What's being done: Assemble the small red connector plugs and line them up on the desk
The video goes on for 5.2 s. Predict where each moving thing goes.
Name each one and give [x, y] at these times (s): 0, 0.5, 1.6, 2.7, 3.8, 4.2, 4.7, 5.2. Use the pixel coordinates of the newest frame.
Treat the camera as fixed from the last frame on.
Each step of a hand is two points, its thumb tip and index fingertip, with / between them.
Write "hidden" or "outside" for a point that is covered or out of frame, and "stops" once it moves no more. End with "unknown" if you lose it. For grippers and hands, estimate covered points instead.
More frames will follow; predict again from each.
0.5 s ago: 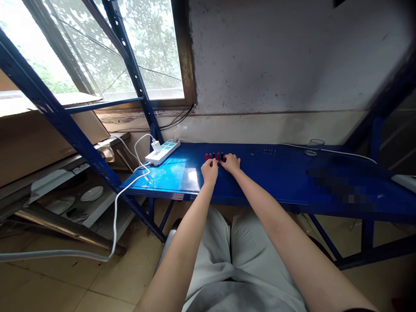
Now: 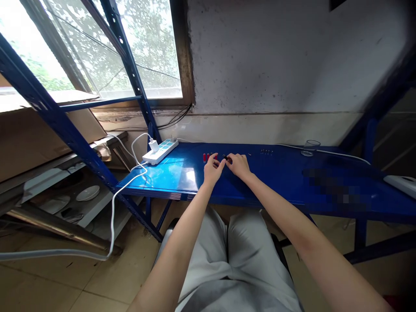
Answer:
black connector plug: [226, 159] [227, 159] [232, 166] [239, 158] [231, 165] [230, 166] [249, 156] [248, 156]
left hand: [223, 161]/[219, 155] [224, 162]/[224, 160] [227, 163]/[227, 169] [228, 164]/[226, 165] [229, 165]/[230, 164] [228, 164]/[230, 164] [226, 164]/[227, 162] [227, 166]/[230, 166]
right hand: [226, 161]/[226, 161] [239, 159]/[236, 159] [236, 161]/[234, 168] [244, 157]/[243, 165] [230, 169]/[230, 171] [227, 170]/[230, 172] [246, 156]/[247, 158] [246, 156]/[248, 156]

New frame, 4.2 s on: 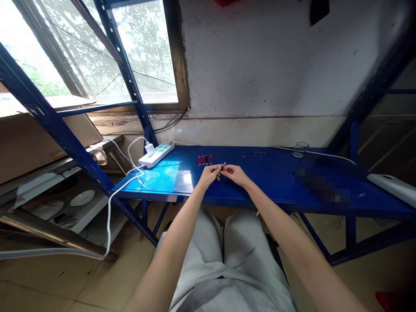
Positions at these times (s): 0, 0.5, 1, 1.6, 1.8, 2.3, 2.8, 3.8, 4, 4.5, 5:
black connector plug: [223, 167] [242, 158] stops
red connector plug: [211, 159] [211, 159] [211, 159] [211, 159] [211, 159] [211, 159] [210, 159] [217, 155] [227, 148] [228, 160] [227, 162]
left hand: [222, 166]/[224, 165] [220, 166]/[221, 163] [221, 167]/[224, 168] [220, 166]/[222, 168] [213, 163]/[216, 166] [199, 160]/[204, 163] [199, 160]/[204, 164] [200, 160]/[205, 164] [206, 159]/[210, 162] [227, 162]/[224, 152] [224, 164]/[226, 159]
right hand: [222, 172]/[224, 173] [240, 158]/[242, 160] [241, 158]/[242, 158] [245, 163]/[246, 160] [247, 160]/[248, 160] [215, 167]/[215, 160] [210, 165]/[213, 160] [217, 159]/[217, 156] [226, 153]/[226, 149] [230, 162]/[228, 158] [231, 163]/[226, 160]

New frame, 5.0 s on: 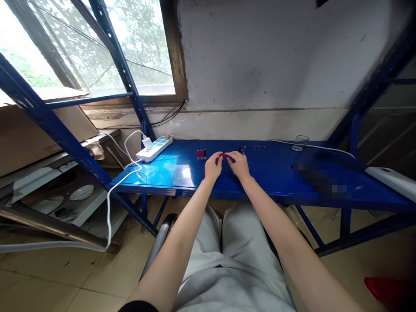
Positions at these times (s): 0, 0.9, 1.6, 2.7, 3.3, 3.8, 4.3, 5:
red connector plug: [225, 156] [226, 157] [225, 155] [222, 160] [223, 161] [234, 156] [242, 152] [241, 153]
left hand: [222, 158]/[224, 153] [223, 158]/[225, 157] [217, 152]/[221, 158] [221, 156]/[223, 159] [221, 157]/[224, 159] [218, 154]/[222, 160] [221, 156]/[223, 163] [221, 156]/[224, 164]
right hand: [229, 157]/[225, 154] [233, 153]/[233, 161] [240, 149]/[240, 161] [223, 163]/[223, 164] [222, 164]/[224, 165] [231, 159]/[234, 160] [242, 155]/[243, 156] [240, 155]/[241, 155]

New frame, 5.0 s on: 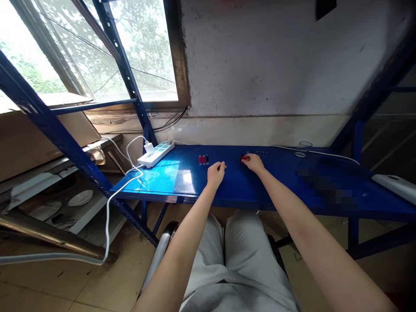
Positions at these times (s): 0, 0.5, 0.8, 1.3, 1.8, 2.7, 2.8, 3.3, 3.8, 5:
black connector plug: [207, 159] [207, 159] [207, 159] [207, 159] [207, 159] [207, 159] [207, 159] [207, 159] [207, 159] [223, 152]
left hand: [224, 162]/[227, 170] [224, 163]/[227, 170] [224, 163]/[227, 170] [224, 163]/[227, 170] [224, 163]/[227, 170] [225, 163]/[227, 171] [225, 163]/[227, 171] [227, 149]/[224, 153] [208, 157]/[209, 153] [218, 155]/[220, 152]
right hand: [242, 160]/[244, 161] [242, 161]/[244, 161] [242, 160]/[243, 160] [244, 163]/[244, 162] [245, 162]/[247, 165] [243, 160]/[244, 162] [241, 158]/[240, 161] [238, 162]/[236, 165] stops

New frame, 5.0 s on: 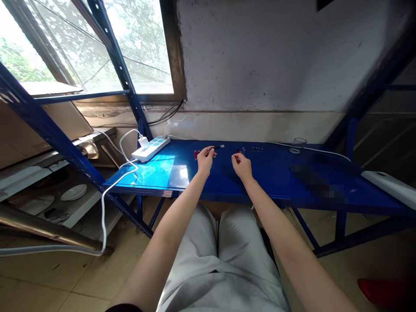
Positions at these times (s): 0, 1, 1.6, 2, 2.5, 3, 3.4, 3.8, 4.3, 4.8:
black connector plug: [217, 147] [225, 160] [226, 159] [225, 160] [224, 161] [224, 160] [223, 159] stops
left hand: [213, 150]/[215, 148] [223, 161]/[225, 158] [222, 161]/[224, 158] [220, 160]/[223, 162] [219, 160]/[221, 166] [219, 158]/[222, 166] [220, 160]/[220, 160] [220, 161]/[221, 161] [217, 159]/[219, 164] [216, 156]/[217, 165]

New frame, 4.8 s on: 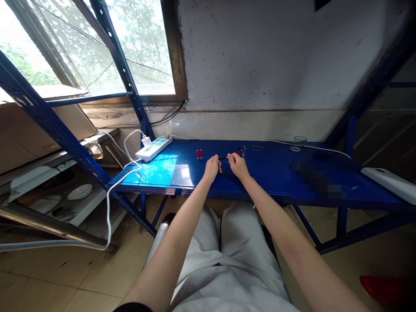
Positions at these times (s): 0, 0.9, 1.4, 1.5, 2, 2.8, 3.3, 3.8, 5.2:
black connector plug: [222, 158] [222, 157] [226, 155] [226, 156] [224, 156] [226, 154] [222, 158] [223, 161] [241, 157]
left hand: [218, 154]/[219, 163] [218, 154]/[218, 164] [223, 156]/[222, 157] [223, 157]/[222, 157] [217, 154]/[218, 163] [224, 157]/[222, 161] [221, 157]/[224, 159] [221, 159]/[223, 158] [225, 161]/[226, 162]
right hand: [229, 155]/[230, 162] [229, 155]/[229, 160] [232, 154]/[232, 160] [232, 154]/[232, 160] [232, 155]/[231, 159] [232, 154]/[232, 157] [224, 161]/[223, 163] [222, 164]/[223, 166] [239, 158]/[240, 159]

